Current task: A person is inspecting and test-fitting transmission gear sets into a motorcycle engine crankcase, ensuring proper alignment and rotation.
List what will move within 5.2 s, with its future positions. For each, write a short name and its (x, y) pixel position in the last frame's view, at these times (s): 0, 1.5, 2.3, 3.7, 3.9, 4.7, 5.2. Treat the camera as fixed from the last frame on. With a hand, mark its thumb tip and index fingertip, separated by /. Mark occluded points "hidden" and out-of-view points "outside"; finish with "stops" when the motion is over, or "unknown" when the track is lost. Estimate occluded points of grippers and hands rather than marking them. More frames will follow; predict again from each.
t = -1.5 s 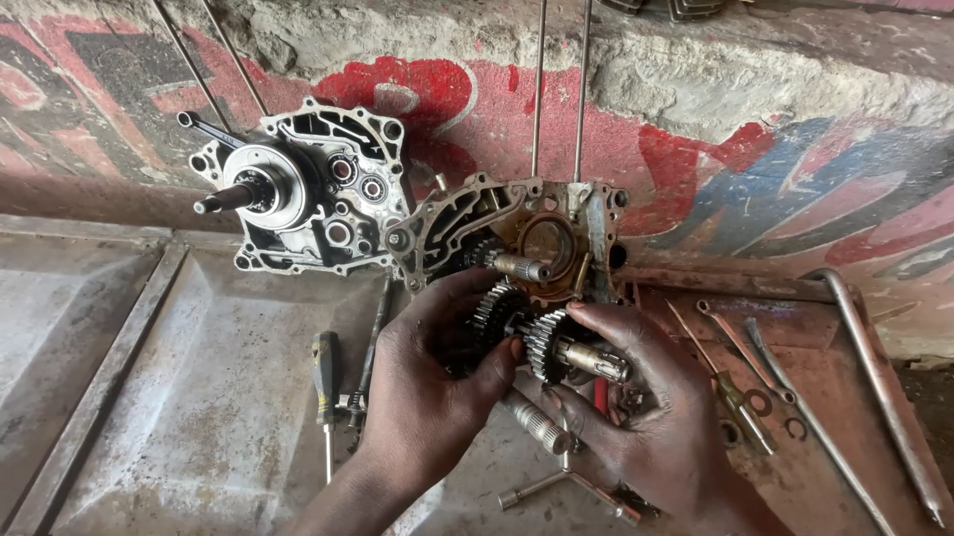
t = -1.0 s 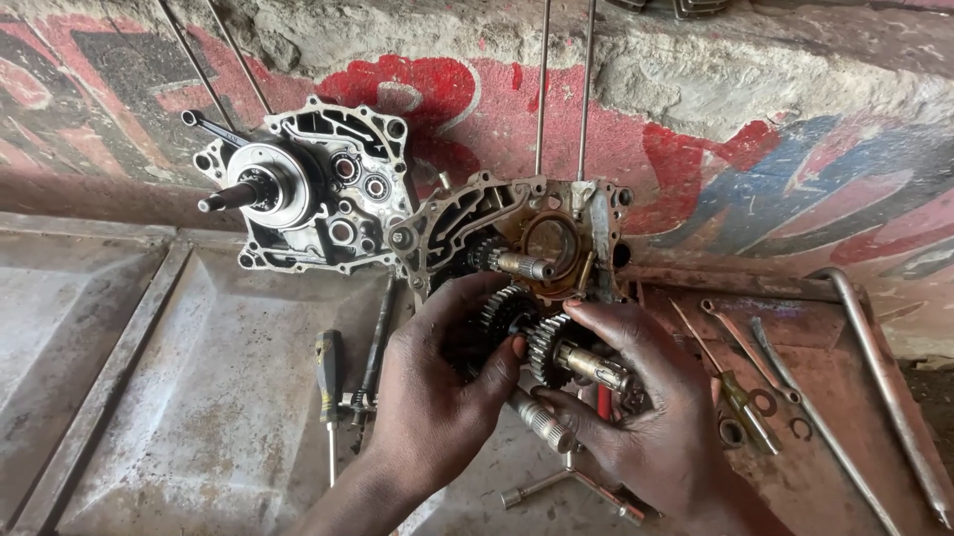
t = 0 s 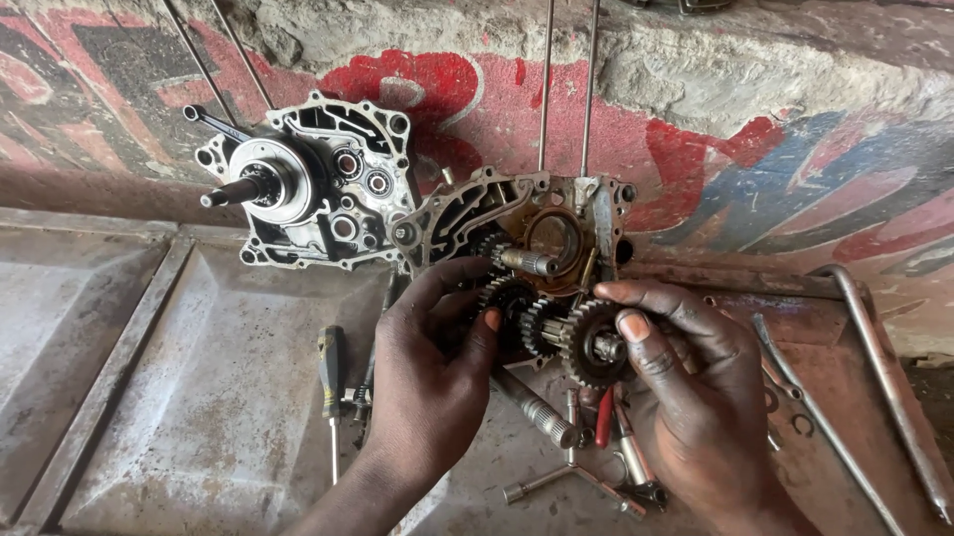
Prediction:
transmission shaft with gear cluster: (540, 326) (468, 280) (499, 307) (524, 316) (518, 315) (519, 315) (537, 307)
removable steel gear: (598, 344) hidden (626, 364) (612, 311) (597, 323) (551, 323) (581, 315)
left hand: (493, 317)/(494, 270) (430, 279)/(406, 255) (446, 297)/(448, 262) (475, 308)/(475, 281) (473, 306)/(473, 281) (473, 307)/(471, 280) (501, 325)/(493, 288)
right hand: (628, 321)/(604, 292) (465, 346)/(484, 329) (551, 349)/(541, 294) (624, 307)/(649, 263) (610, 315)/(624, 285) (537, 373)/(570, 304) (561, 361)/(593, 309)

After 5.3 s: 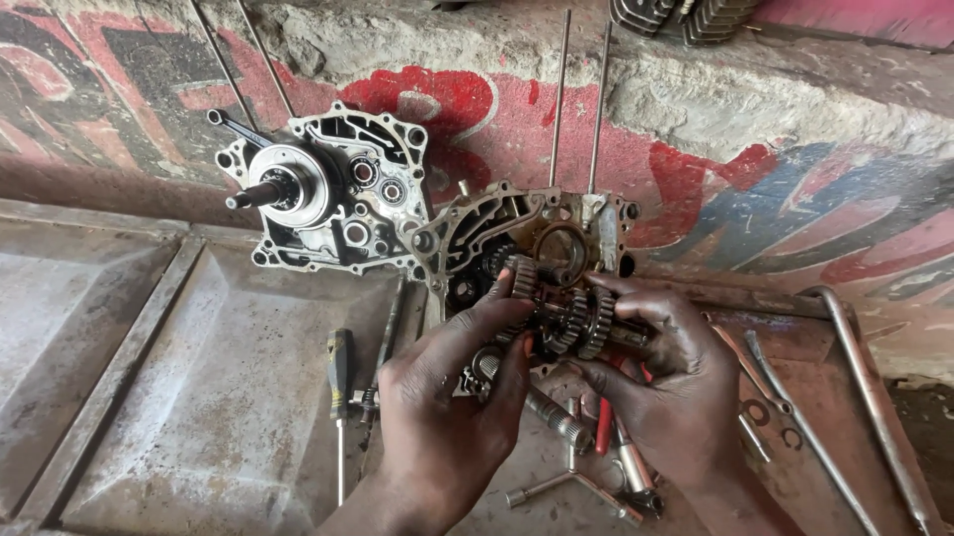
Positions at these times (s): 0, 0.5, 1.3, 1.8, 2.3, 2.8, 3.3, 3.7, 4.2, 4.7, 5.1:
transmission shaft with gear cluster: (558, 316) (563, 315) (562, 315) (561, 317) (564, 321) (569, 337) (574, 338) (572, 342) (579, 347) (577, 350) (562, 342)
removable steel gear: (598, 323) (599, 325) (594, 329) (593, 330) (596, 330) (606, 356) (611, 356) (610, 358) (615, 361) (622, 364) (605, 365)
left hand: (524, 337)/(528, 309) (525, 335)/(530, 312) (524, 338)/(524, 303) (515, 337)/(521, 297) (506, 335)/(523, 296) (528, 341)/(520, 292) (536, 351)/(535, 305) (536, 351)/(530, 306) (537, 356)/(538, 314) (532, 357)/(540, 313) (526, 346)/(523, 300)
right hand: (577, 364)/(607, 315) (579, 369)/(609, 312) (575, 372)/(609, 324) (573, 372)/(604, 326) (565, 367)/(613, 298) (558, 365)/(580, 314) (574, 365)/(597, 323) (553, 367)/(586, 324) (546, 361)/(571, 319) (569, 374)/(583, 329) (563, 391)/(581, 299)

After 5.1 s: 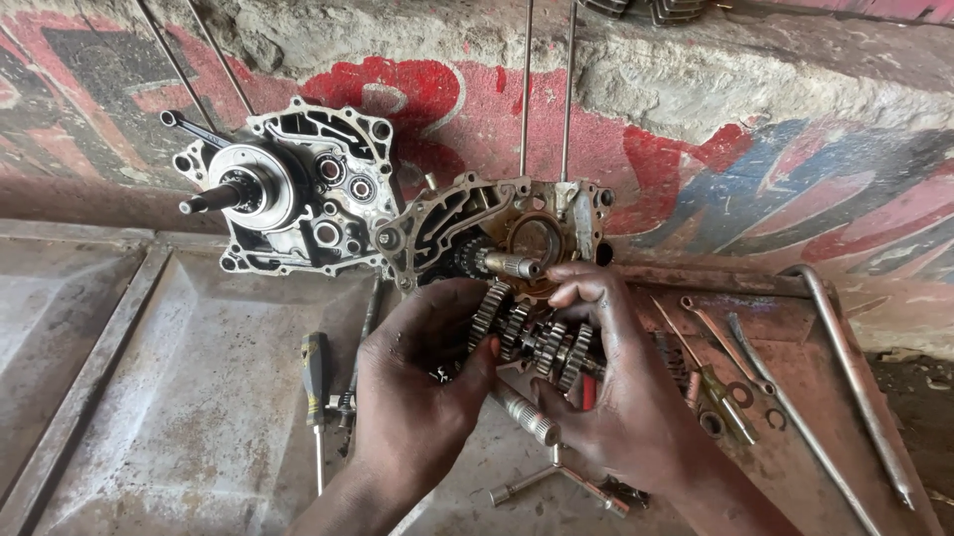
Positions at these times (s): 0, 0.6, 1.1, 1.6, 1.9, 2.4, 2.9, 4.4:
transmission shaft with gear cluster: (531, 337) (493, 314) (501, 322) (486, 312) (492, 335) (517, 339) (563, 294) (488, 322)
removable steel gear: (575, 357) (527, 320) (521, 338) (472, 306) (475, 302) (512, 307) (570, 243) hidden
left hand: (495, 342)/(488, 295) (463, 316)/(450, 273) (451, 316)/(457, 269) (440, 295)/(453, 263) (444, 282)/(489, 301) (470, 288)/(507, 310) (510, 395)/(518, 313) (418, 265)/(387, 250)
right hand: (535, 386)/(548, 290) (539, 362)/(546, 280) (523, 386)/(539, 305) (521, 386)/(548, 271) (514, 402)/(521, 291) (511, 381)/(526, 291) (564, 384)/(593, 227) (525, 329)/(493, 292)

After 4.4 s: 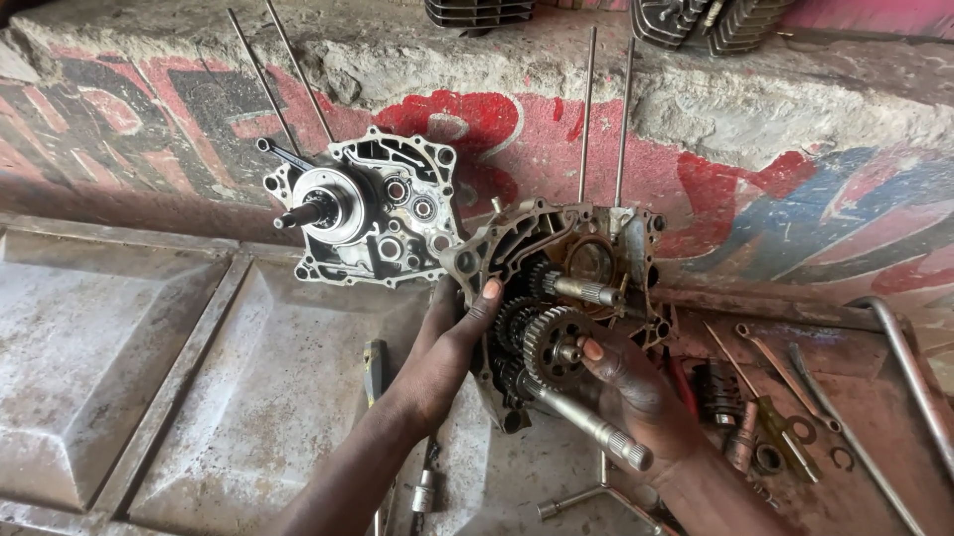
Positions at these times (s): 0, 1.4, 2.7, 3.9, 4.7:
transmission shaft with gear cluster: (547, 338) (552, 334) (551, 335) (560, 339) (557, 361)
left hand: (490, 282)/(454, 267) (492, 285)/(494, 260) (493, 287)/(495, 256) (511, 300)/(508, 272) (513, 323)/(482, 291)
right hand: (585, 346)/(551, 310) (580, 332)/(558, 305) (584, 327)/(558, 317) (596, 339)/(570, 307) (554, 398)/(548, 360)

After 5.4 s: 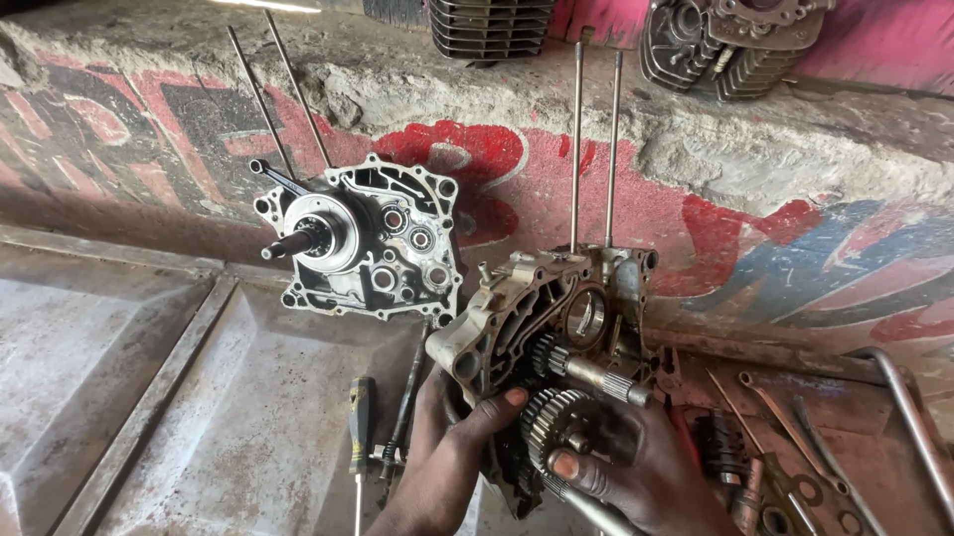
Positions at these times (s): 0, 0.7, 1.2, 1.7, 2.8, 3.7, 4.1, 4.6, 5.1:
transmission shaft with gear cluster: (556, 420) (555, 405) (556, 408) (560, 412) (560, 414) (554, 403) stops
left hand: (517, 389)/(501, 338) (503, 366)/(488, 328) (506, 363)/(485, 328) (511, 368)/(506, 328) (517, 370)/(513, 320) (507, 361)/(497, 318) (509, 364)/(507, 316) (503, 360)/(501, 319) (513, 366)/(507, 315)
right hand: (559, 457)/(554, 374) (566, 435)/(551, 386) (561, 435)/(560, 357) (562, 442)/(561, 365) (561, 439)/(559, 375) (559, 436)/(539, 394) (588, 423)/(563, 375) stops

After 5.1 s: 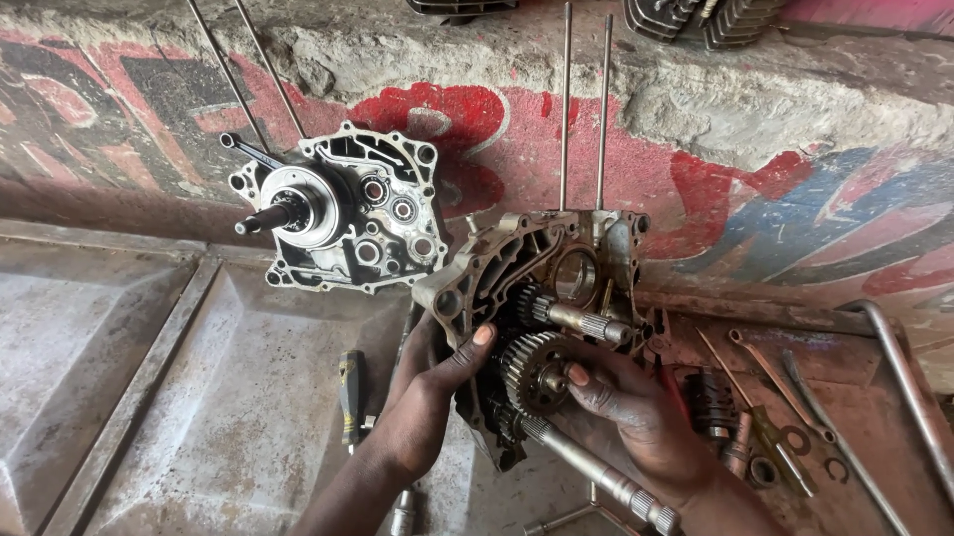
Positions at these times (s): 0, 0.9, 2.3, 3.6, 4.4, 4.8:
transmission shaft with gear cluster: (534, 368) (544, 357) (546, 359) (548, 356) (548, 365) (537, 387)
left hand: (488, 327)/(485, 279) (489, 313)/(490, 334) (499, 325)/(489, 346) (499, 326)/(487, 345) (497, 332)/(457, 362) (498, 331)/(461, 365)
right hand: (573, 378)/(545, 343) (588, 371)/(550, 340) (595, 362)/(564, 344) (598, 345)/(562, 343) (593, 356)/(564, 348) (577, 377)/(550, 347)

